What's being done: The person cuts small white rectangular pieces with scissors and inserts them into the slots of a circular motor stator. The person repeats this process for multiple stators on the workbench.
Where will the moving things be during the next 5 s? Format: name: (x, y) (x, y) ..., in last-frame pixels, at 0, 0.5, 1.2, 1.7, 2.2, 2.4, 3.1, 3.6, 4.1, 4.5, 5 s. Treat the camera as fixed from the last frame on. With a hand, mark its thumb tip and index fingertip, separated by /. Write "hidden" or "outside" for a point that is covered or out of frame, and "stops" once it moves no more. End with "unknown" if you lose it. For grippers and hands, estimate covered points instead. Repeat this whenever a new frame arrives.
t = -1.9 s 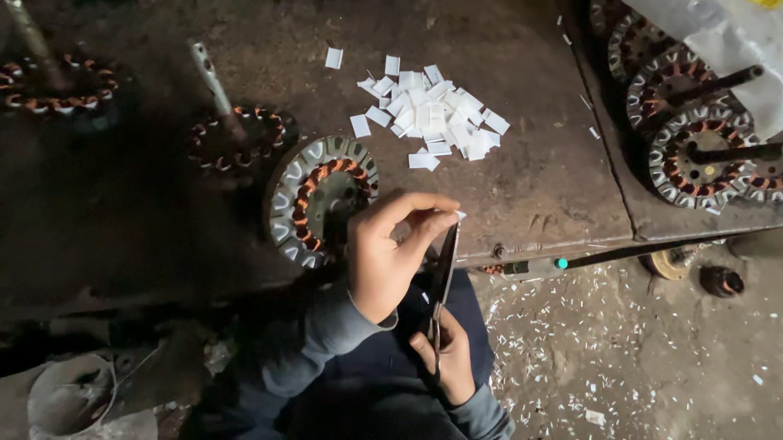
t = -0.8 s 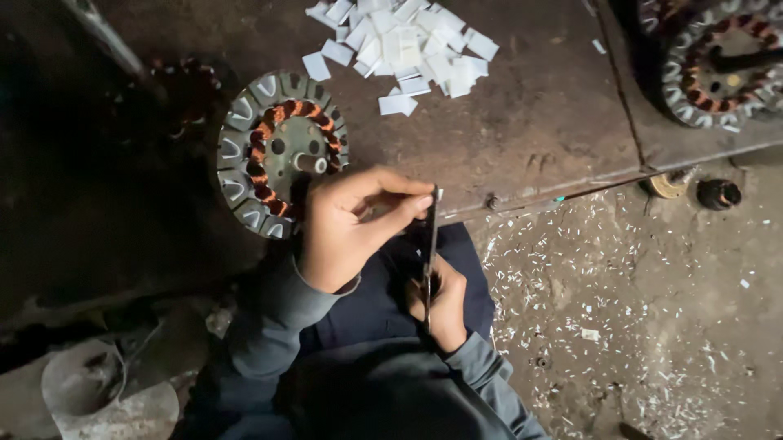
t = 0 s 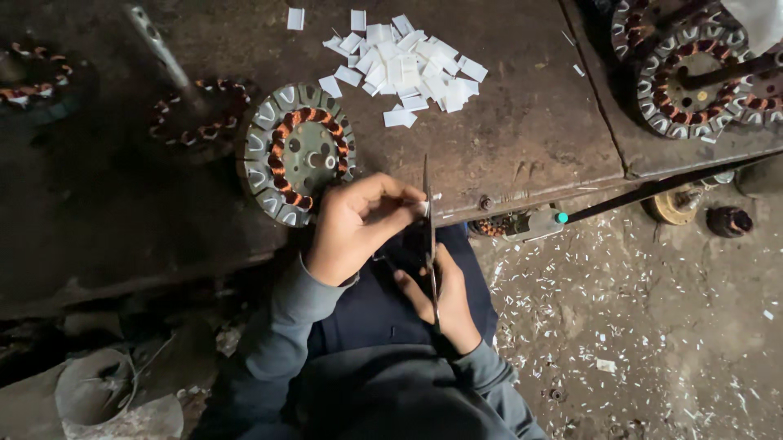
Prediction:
large metal scissors: (431, 244) (447, 286) (377, 351) stops
copper-wound stator with white inserts: (300, 154) (300, 154) (300, 154) (300, 154) (300, 154) (300, 154) (302, 124) (311, 190) (308, 199) (297, 221) (303, 230)
small white rectangular piece: (423, 208) (394, 218) (419, 258) (415, 269) (388, 269) (370, 273) (338, 104) (359, 170) (355, 189) (347, 210) hidden
left hand: (413, 212)/(417, 202) (386, 225)/(382, 213) (405, 269)/(407, 253) (402, 276)/(393, 272) (388, 275)/(372, 280) (365, 268)/(348, 274) (311, 80)/(264, 26) (319, 198)/(297, 170) (322, 213)/(293, 191) (325, 243)/(293, 182) (327, 225)/(308, 198)
right hand: (403, 276)/(423, 272) (440, 317)/(460, 295) (434, 277)/(434, 266) (428, 279)/(424, 263) (396, 274)/(394, 268) (369, 292)/(373, 271) (355, 119)/(360, 118) (371, 173)/(375, 172) (367, 190)/(384, 184) (355, 209)/(361, 169) (355, 208)/(362, 185)

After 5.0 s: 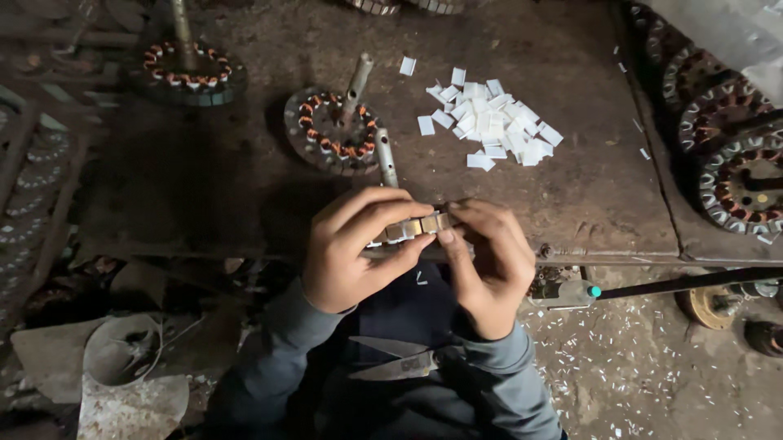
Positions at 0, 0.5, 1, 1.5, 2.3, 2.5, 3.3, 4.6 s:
large metal scissors: (422, 362) (422, 362) (422, 362) (455, 373) (540, 332) (543, 283) (521, 252) (426, 358)
copper-wound stator with white inserts: (414, 227) (394, 188) (419, 179) stops
small white rectangular piece: (480, 161) (480, 161) (480, 161) (504, 165) (541, 171) (550, 172) (532, 170) (511, 193)
left hand: (422, 233)/(419, 205) (372, 163)/(364, 137) (502, 214)/(514, 174) (490, 182)/(492, 157) (520, 184)/(518, 179) (513, 188)/(523, 167) (510, 208)/(509, 193) (478, 206)/(474, 204)
right hand: (444, 227)/(456, 209) (442, 201)/(436, 174) (499, 402)/(480, 366) (499, 424)/(496, 362) (490, 386)/(493, 360) (483, 319)/(509, 294) (490, 303)/(502, 308) (499, 206)/(495, 199)

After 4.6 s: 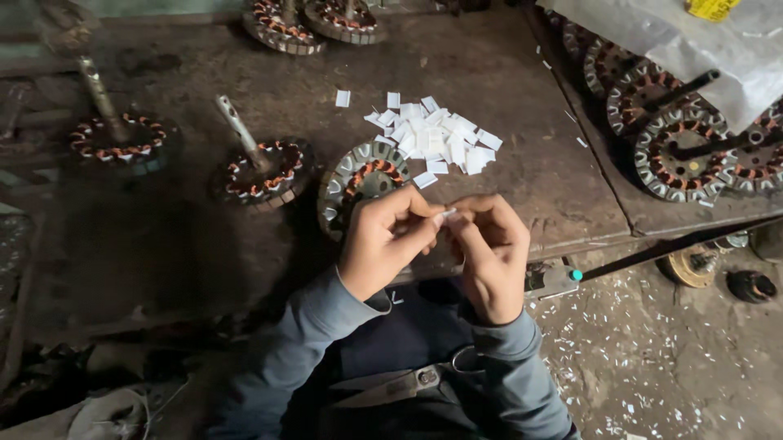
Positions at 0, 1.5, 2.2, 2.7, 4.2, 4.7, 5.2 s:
large metal scissors: (418, 380) (418, 380) (418, 380) (418, 380) (486, 294) (474, 269) (473, 276)
copper-wound stator with white inserts: (361, 186) (395, 240) (387, 247) (362, 232) (358, 205) stops
small white rectangular piece: (445, 215) (414, 237) hidden hidden hidden hidden hidden
left hand: (438, 221)/(434, 220) (404, 253)/(411, 213) (398, 253)/(388, 230) (345, 212)/(334, 196) (443, 227)/(457, 219) (450, 227)/(455, 210) (453, 235)/(454, 222)
right hand: (457, 217)/(453, 212) (423, 237)/(436, 232) (415, 246)/(427, 222) (358, 204)/(360, 169) (460, 345)/(478, 307) (442, 306)/(470, 294) (465, 306)/(479, 316)

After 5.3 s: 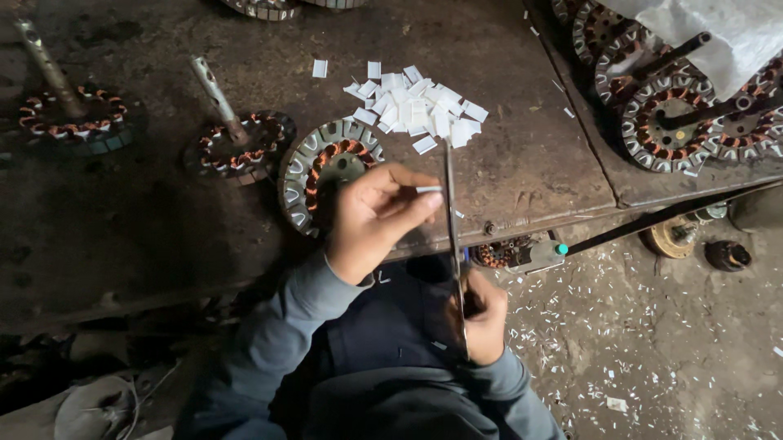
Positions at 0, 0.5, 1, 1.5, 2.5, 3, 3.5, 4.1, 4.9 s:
large metal scissors: (455, 254) (410, 367) (405, 358) stops
copper-wound stator with white inserts: (329, 175) (329, 175) (329, 175) (329, 175) (368, 200) (371, 205) (374, 229) (381, 194) (273, 185)
small white rectangular piece: (428, 189) (421, 199) (430, 217) (391, 213) (387, 196) (398, 201) hidden hidden hidden
left hand: (433, 202)/(432, 188) (416, 202)/(417, 185) (411, 223)/(411, 214) (390, 216)/(373, 221) (375, 210)/(378, 168) (379, 215)/(373, 175) (384, 231)/(368, 205) (376, 204)/(363, 178) (389, 234)/(387, 208)
right hand: (451, 296)/(461, 301) (462, 391)/(445, 351) (433, 229)/(439, 214) (400, 223)/(394, 210) (391, 197)/(402, 191) (401, 221)/(417, 186) (403, 219)/(414, 203) (398, 185)/(406, 168) (472, 295)/(469, 284)

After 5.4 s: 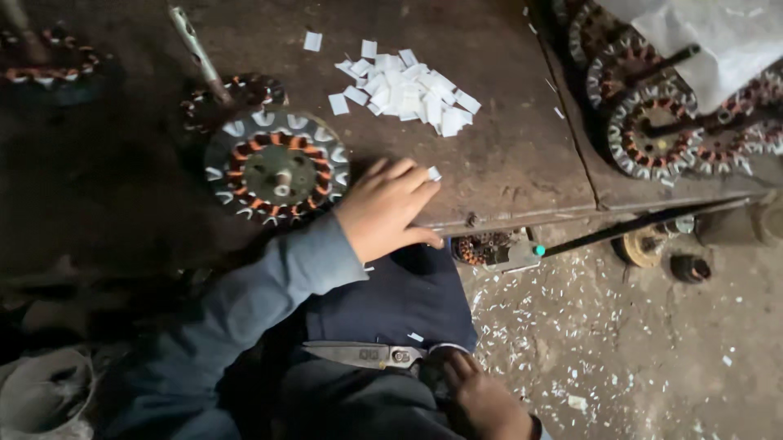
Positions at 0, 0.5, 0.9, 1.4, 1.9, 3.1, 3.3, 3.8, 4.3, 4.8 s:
large metal scissors: (394, 357) (469, 327) (426, 260) (425, 266) (405, 360) (364, 362) stops
copper-wound stator with white inserts: (276, 166) (276, 166) (276, 166) (276, 166) (276, 166) (276, 166) (276, 166) (208, 229) (278, 221) (307, 224)
small white rectangular piece: (433, 175) (386, 169) (401, 210) (410, 228) (347, 295) (353, 324) (344, 315) (348, 283) (311, 191) (328, 215)
left hand: (432, 241)/(431, 184) (385, 179)/(396, 165) (397, 221)/(400, 204) (395, 239)/(393, 226) (338, 300)/(337, 282) (365, 313)/(346, 320) (314, 300)/(303, 297) (232, 208)/(187, 166) (297, 209)/(293, 168) (301, 232)/(326, 186)
right hand: (462, 393)/(447, 364) (439, 370)/(462, 358) (396, 319)/(423, 275) (399, 302)/(418, 290) (435, 376)/(431, 357) (367, 332)/(367, 314) (370, 319)/(371, 307) (373, 289)/(375, 283) (323, 203)/(334, 196) (354, 226)/(355, 209)

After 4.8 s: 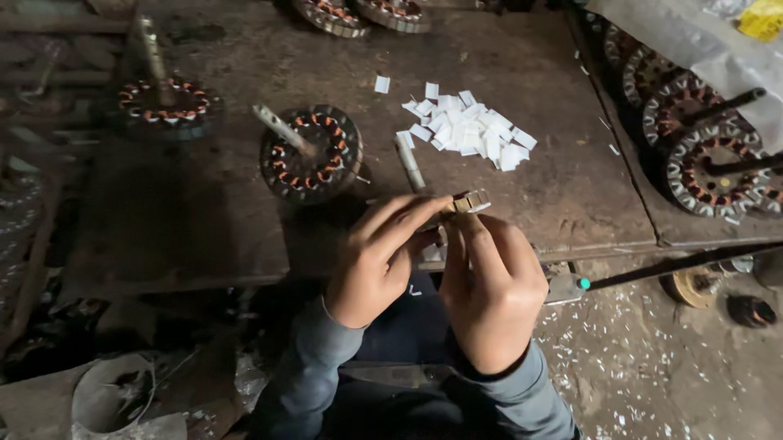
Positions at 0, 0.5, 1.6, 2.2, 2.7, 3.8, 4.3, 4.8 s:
copper-wound stator with white inserts: (443, 214) (432, 235) (445, 225) (426, 219) (480, 267) (582, 22) (588, 28) (588, 28)
dark copper-wound stator with shaft: (311, 153) (311, 153) (311, 153) (311, 153) (311, 153) (311, 153) (311, 153) (336, 160)
small white rectangular piece: (438, 218) (452, 239) hidden hidden hidden hidden hidden hidden
left hand: (410, 233)/(443, 192) (444, 244)/(441, 212) (441, 231)/(444, 198) (412, 215)/(411, 184) (476, 290)/(498, 279) (470, 178)/(470, 146) (385, 203)/(383, 172) (336, 195)/(337, 158)
right hand: (458, 229)/(465, 212) (457, 250)/(471, 212) (525, 151)/(525, 123) (607, 260)/(616, 236) (538, 275)/(521, 265) outside (495, 181)/(499, 161) (480, 241)/(492, 236)

